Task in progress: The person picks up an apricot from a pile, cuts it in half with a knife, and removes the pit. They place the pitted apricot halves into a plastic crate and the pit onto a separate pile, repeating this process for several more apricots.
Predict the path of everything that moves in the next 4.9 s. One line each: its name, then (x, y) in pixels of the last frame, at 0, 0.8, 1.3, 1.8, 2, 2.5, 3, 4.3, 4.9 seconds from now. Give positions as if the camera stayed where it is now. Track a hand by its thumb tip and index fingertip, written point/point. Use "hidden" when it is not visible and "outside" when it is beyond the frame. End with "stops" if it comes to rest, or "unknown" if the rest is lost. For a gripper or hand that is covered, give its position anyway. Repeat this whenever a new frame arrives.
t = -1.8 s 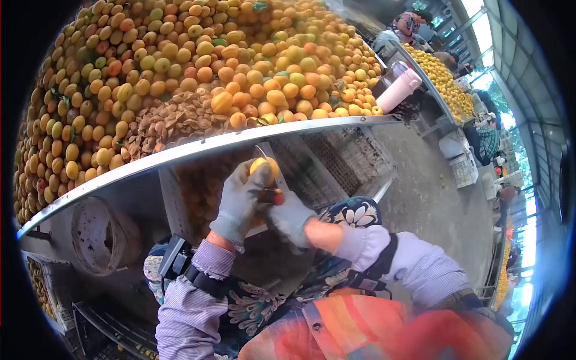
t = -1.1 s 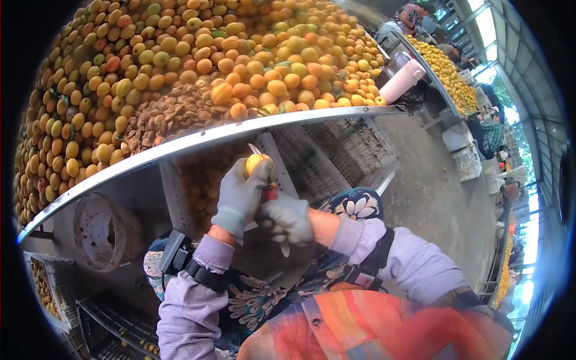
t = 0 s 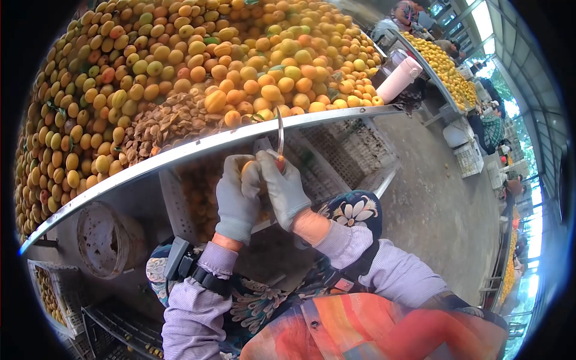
red-handled curved knife: (281, 155) (298, 151) (336, 129) (334, 126) (322, 137) (329, 132) (325, 140) (342, 101) (324, 104)
orange apricot: (253, 170) (271, 168) (268, 176) (284, 193) (281, 192) (284, 193) (281, 186) (223, 171) hidden
left hand: (256, 165)/(251, 162) (269, 176)/(254, 153) (280, 194)/(271, 158) (296, 209)/(294, 181) (293, 203)/(290, 179) (292, 203)/(291, 178) (289, 197)/(288, 175) (229, 163)/(229, 149) (221, 110)/(219, 87)
right hand: (259, 159)/(252, 164) (284, 153)/(269, 153) (314, 133)/(307, 128) (306, 130)/(289, 132) (286, 143)/(276, 146) (300, 129)/(292, 132) (303, 131)/(309, 138) (327, 94)/(322, 94) (309, 99)/(305, 104)

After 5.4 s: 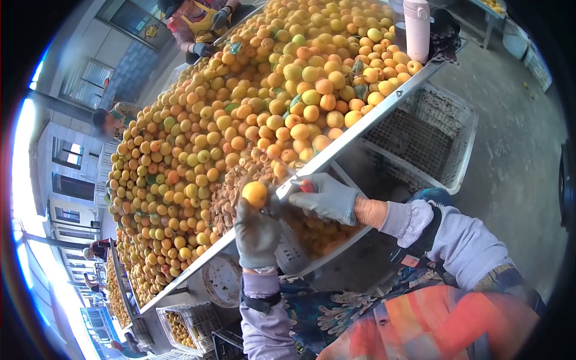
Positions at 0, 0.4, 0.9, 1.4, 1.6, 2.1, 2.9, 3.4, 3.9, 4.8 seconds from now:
red-handled curved knife: (301, 184) (303, 193) (334, 169) (340, 200) (333, 217) (356, 173) (335, 236) (344, 230) (339, 234) (342, 229)
orange apricot: (255, 194) (267, 209) (292, 219) (326, 241) (327, 238) (323, 230) (302, 230) (305, 233) (306, 232) (316, 230)
left hand: (249, 201)/(251, 184) (263, 219)/(263, 199) (270, 221)/(293, 206) (304, 237)/(334, 230) (308, 232)/(334, 225) (301, 226)/(331, 215) (290, 238)/(299, 208) (292, 242)/(308, 206) (304, 243)/(313, 210) (316, 233)/(318, 211)
right hand: (291, 198)/(297, 203) (294, 208)/(298, 211) (310, 184)/(298, 186) (308, 208)/(294, 208) (301, 225)/(295, 224) (335, 172)/(321, 181) (325, 253)/(332, 246) (334, 249)/(329, 239) (329, 259)/(336, 253) (332, 247)/(332, 243)

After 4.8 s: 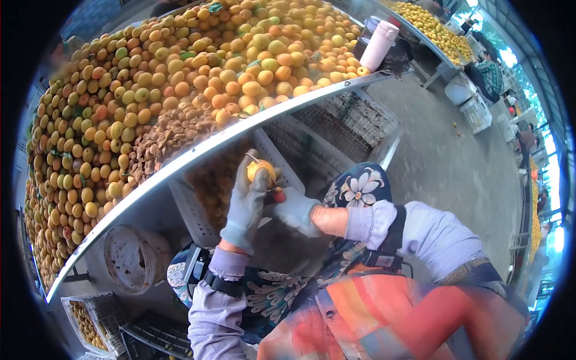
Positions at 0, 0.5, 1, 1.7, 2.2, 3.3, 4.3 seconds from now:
red-handled curved knife: (275, 189) (270, 189) (271, 188) (264, 187) (272, 191) (295, 183) (286, 158)
orange apricot: (261, 173) (260, 174) (258, 169) (249, 169) (256, 171) (242, 168) (255, 174)
left hand: (265, 169)/(262, 157) (262, 168)/(263, 162) (257, 163)/(262, 161) (253, 160)/(257, 166) (247, 159)/(263, 167) (233, 160)/(240, 155) (228, 164)/(244, 164)
right hand: (265, 207)/(263, 204) (263, 205)/(260, 199) (254, 202)/(253, 192) (256, 212)/(262, 212) (260, 206)/(258, 205) (273, 192)/(273, 188) (269, 169)/(259, 165)

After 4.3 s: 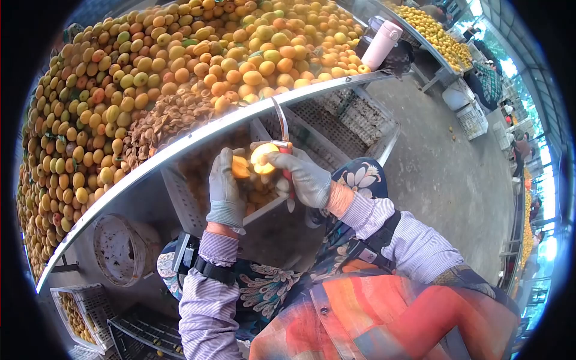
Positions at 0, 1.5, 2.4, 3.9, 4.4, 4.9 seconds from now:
red-handled curved knife: (285, 147) (334, 121) (322, 117) (312, 128) (320, 118) (322, 103)
orange apricot: (252, 162) (293, 187) (297, 189) (300, 190) (289, 185) (184, 110)
left hand: (225, 152)/(241, 153) (296, 188)/(300, 175) (301, 189)/(304, 180) (305, 192)/(305, 183) (294, 182)/(293, 175) (179, 95)/(188, 102)
right hand: (268, 157)/(257, 153) (306, 123)/(289, 120) (294, 126)/(282, 127) (289, 132)/(279, 134) (298, 115)/(289, 115) (305, 99)/(296, 99)

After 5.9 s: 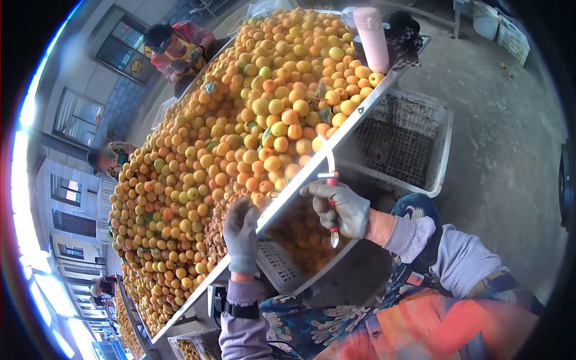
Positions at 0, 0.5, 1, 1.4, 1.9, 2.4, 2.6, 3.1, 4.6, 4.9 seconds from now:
red-handled curved knife: (331, 178) (347, 168) (345, 169) (340, 171) (314, 229) (303, 258) (304, 257) (305, 257) (324, 244) (315, 250)
pale yellow apricot: hidden hidden (252, 109) (245, 142) (272, 249) (274, 259) (273, 261) (276, 255) (289, 254) (286, 251)
left hand: (256, 213)/(248, 200) (262, 113)/(252, 97) (268, 115)/(256, 102) (244, 138)/(241, 133) (262, 257)/(266, 236) (266, 269)/(271, 244) (266, 270)/(271, 245) (273, 263)/(275, 240) (293, 260)/(289, 244) (292, 260)/(287, 240)
right hand: (313, 187)/(307, 194) (330, 174)/(320, 179) (329, 176)/(320, 181) (323, 181)/(318, 186) (305, 244)/(299, 234) (302, 276)/(291, 254) (303, 275)/(293, 256) (304, 273)/(299, 264) (319, 261)/(315, 255) (312, 267)/(314, 265)

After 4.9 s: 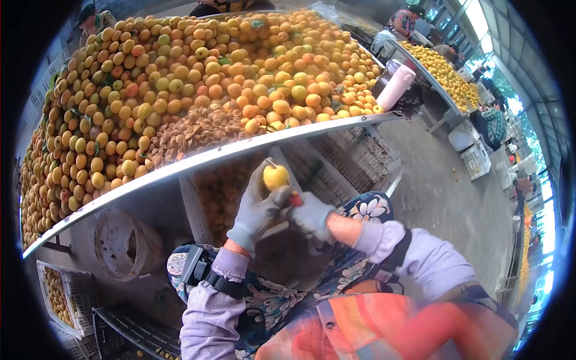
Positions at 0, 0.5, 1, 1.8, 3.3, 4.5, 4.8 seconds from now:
red-handled curved knife: (293, 195) (283, 200) (279, 203) (289, 193) (299, 201) (302, 208) (288, 210)
left hand: (284, 186)/(276, 170) (275, 183)/(270, 169) (273, 183)/(270, 174) (285, 185)/(274, 167) (286, 184)/(284, 177) (283, 183)/(289, 185) (274, 184)/(283, 185)
right hand: (282, 212)/(281, 212) (272, 213)/(269, 210) (268, 215)/(264, 210) (277, 208)/(278, 212) (289, 227)/(291, 229) (292, 230)/(297, 238) (278, 223)/(277, 227)

